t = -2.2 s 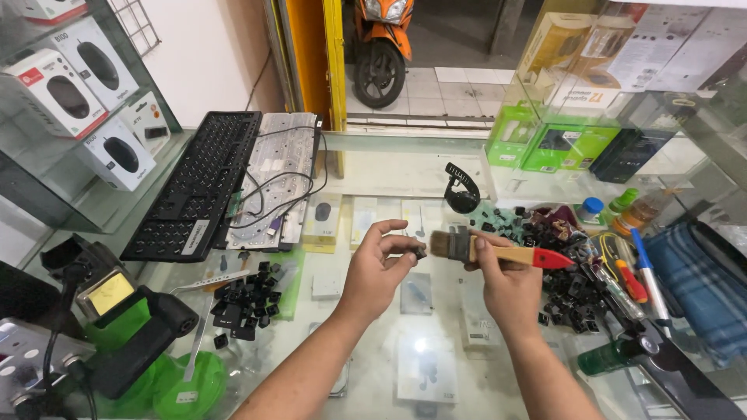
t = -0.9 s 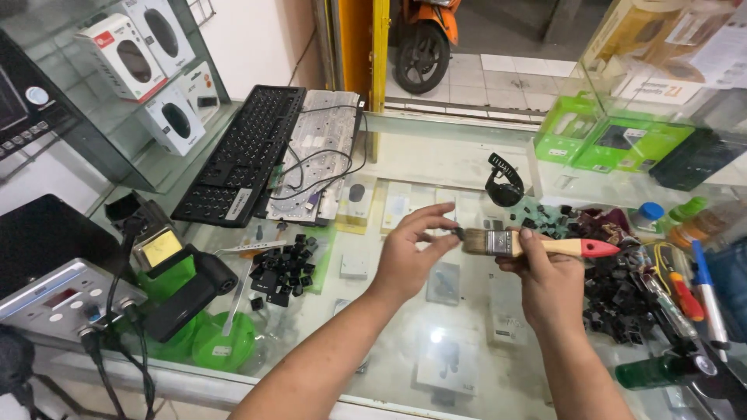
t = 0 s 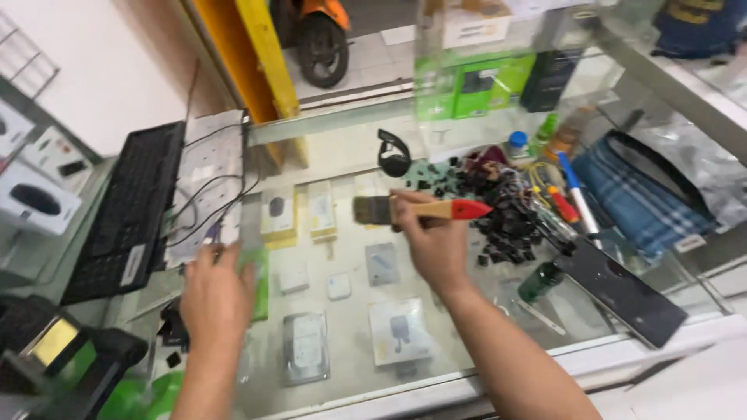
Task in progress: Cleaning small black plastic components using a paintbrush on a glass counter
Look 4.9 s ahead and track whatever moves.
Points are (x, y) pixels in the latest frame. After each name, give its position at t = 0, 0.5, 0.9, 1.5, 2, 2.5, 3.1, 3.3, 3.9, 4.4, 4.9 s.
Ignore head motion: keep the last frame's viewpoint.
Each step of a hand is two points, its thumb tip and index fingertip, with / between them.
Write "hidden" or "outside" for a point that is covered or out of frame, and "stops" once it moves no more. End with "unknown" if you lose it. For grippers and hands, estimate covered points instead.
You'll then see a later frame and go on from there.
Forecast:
wooden paintbrush with red tip: (420, 210) (446, 236) (457, 224) (415, 218) (400, 231) (405, 229) (394, 235) (416, 218) (411, 218) (408, 219) (404, 228)
black keycap: (287, 244) (255, 269) stops
left hand: (250, 268)/(240, 247) (511, 233)/(522, 209) (489, 229)/(497, 200) (343, 246)/(336, 214) (344, 246)/(333, 218) (341, 247)/(333, 221) (344, 251)/(340, 225) (338, 253)/(329, 222) (342, 257)/(340, 217) (338, 239)/(341, 220) (341, 253)/(332, 223)
right hand: (394, 204)/(393, 194) (419, 226)/(417, 201) (430, 212)/(430, 188) (390, 213)/(389, 201) (375, 227)/(370, 213) (374, 228)/(369, 217) (367, 236)/(360, 224) (392, 218)/(390, 212) (391, 211)/(386, 214) (385, 212)/(383, 216) (382, 224)/(374, 220)

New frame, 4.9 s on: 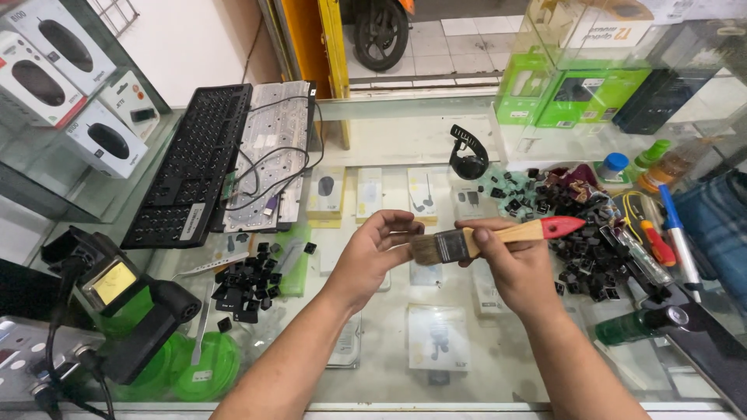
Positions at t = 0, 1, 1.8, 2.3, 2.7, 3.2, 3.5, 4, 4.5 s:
wooden paintbrush with red tip: (497, 237) (496, 236) (505, 233) (508, 225) (505, 229) (501, 231) (500, 231) (669, 235) (714, 237)
black keycap: (416, 228) (416, 233) (416, 234) (266, 227) hidden hidden hidden hidden hidden
small pile of black keycaps: (246, 283) (246, 283) (246, 283) (246, 283) (246, 283) (231, 282) (224, 269) (222, 287) (222, 287)
left hand: (420, 250)/(410, 216) (420, 247)/(419, 223) (417, 242)/(414, 231) (278, 245)/(274, 240) (305, 260)/(321, 252) (312, 261)/(302, 227) (290, 286)/(274, 248) (413, 268)/(409, 229) (524, 231)/(550, 226)
right hand: (474, 228)/(461, 222) (471, 225)/(459, 217) (479, 223)/(471, 216) (479, 215)/(472, 207) (477, 222)/(472, 214) (475, 224)/(466, 216) (474, 227)/(467, 219) (673, 227)/(672, 190) (720, 235)/outside

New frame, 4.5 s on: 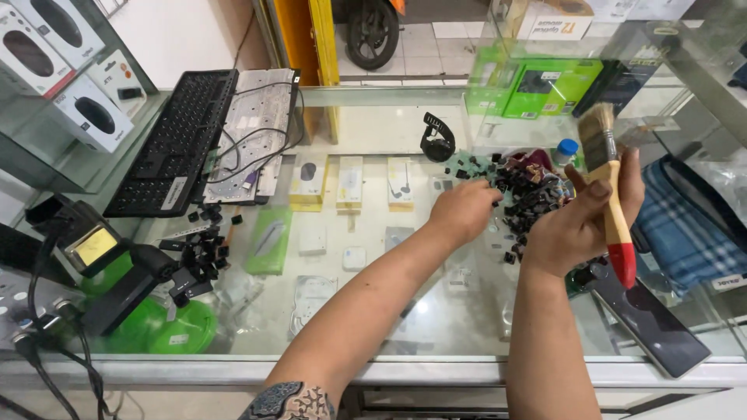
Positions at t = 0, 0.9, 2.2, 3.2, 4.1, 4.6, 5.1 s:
wooden paintbrush with red tip: (608, 192) (465, 188) (443, 200) (438, 206) (441, 199) (442, 200) (437, 205)
black keycap: hidden (378, 200) (372, 209) (374, 207) (369, 200) (374, 202) (364, 196)
left hand: (479, 207)/(502, 204) (371, 205)/(377, 189) (377, 218)/(366, 208) (372, 206)/(368, 202) (368, 208)/(369, 187) (371, 206)/(375, 193) (363, 205)/(365, 185)
right hand: (609, 188)/(636, 157) (452, 176)/(441, 175) (423, 196)/(417, 184) (416, 207)/(414, 196) (429, 191)/(421, 190) (427, 194)/(422, 189) (417, 201)/(413, 195)

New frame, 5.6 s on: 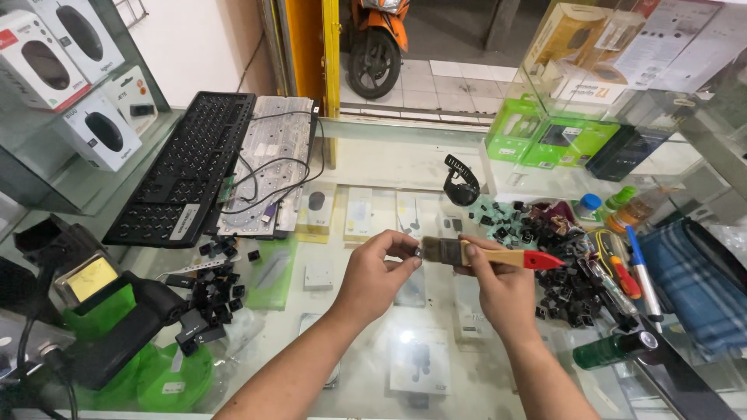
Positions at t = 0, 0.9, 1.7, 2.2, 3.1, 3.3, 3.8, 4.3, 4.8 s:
wooden paintbrush with red tip: (491, 254) (483, 251) (497, 250) (509, 247) (594, 250) (693, 274) (725, 284) (714, 277) (608, 247)
left hand: (415, 263)/(416, 243) (417, 264)/(419, 243) (420, 259)/(425, 246) (420, 261)/(422, 248) (318, 268)/(322, 237) (462, 282)/(467, 266) (532, 263)/(549, 267) (533, 258)/(550, 257) (444, 234)/(450, 218)
right hand: (471, 248)/(464, 240) (475, 238)/(468, 255) (484, 239)/(475, 244) (498, 238)/(487, 245) (580, 228)/(577, 218) (706, 268)/(706, 234) (735, 276)/(738, 248) (729, 273)/(724, 246) (595, 231)/(582, 217)

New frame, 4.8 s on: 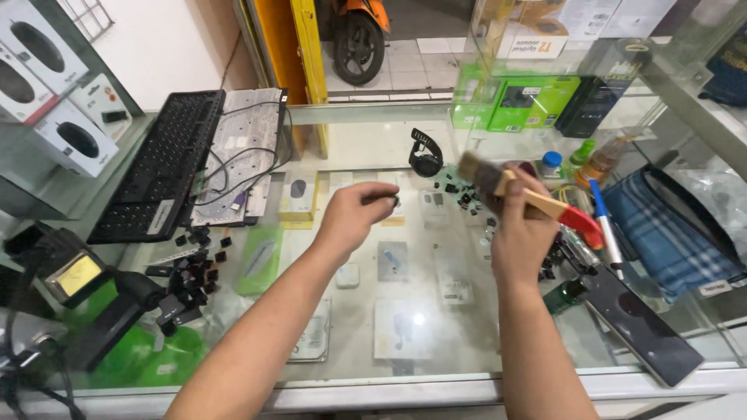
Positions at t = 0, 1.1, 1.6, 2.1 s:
wooden paintbrush with red tip: (531, 197) (431, 236) (451, 219) (438, 220)
black keycap: (394, 199) (366, 232) (366, 223) (365, 225)
left hand: (390, 203)/(396, 188) (369, 230)/(373, 220) (364, 231)/(360, 218) (361, 231)/(367, 204)
right hand: (515, 183)/(508, 172) (403, 229)/(399, 218) (433, 211)/(426, 204) (418, 218)/(411, 218)

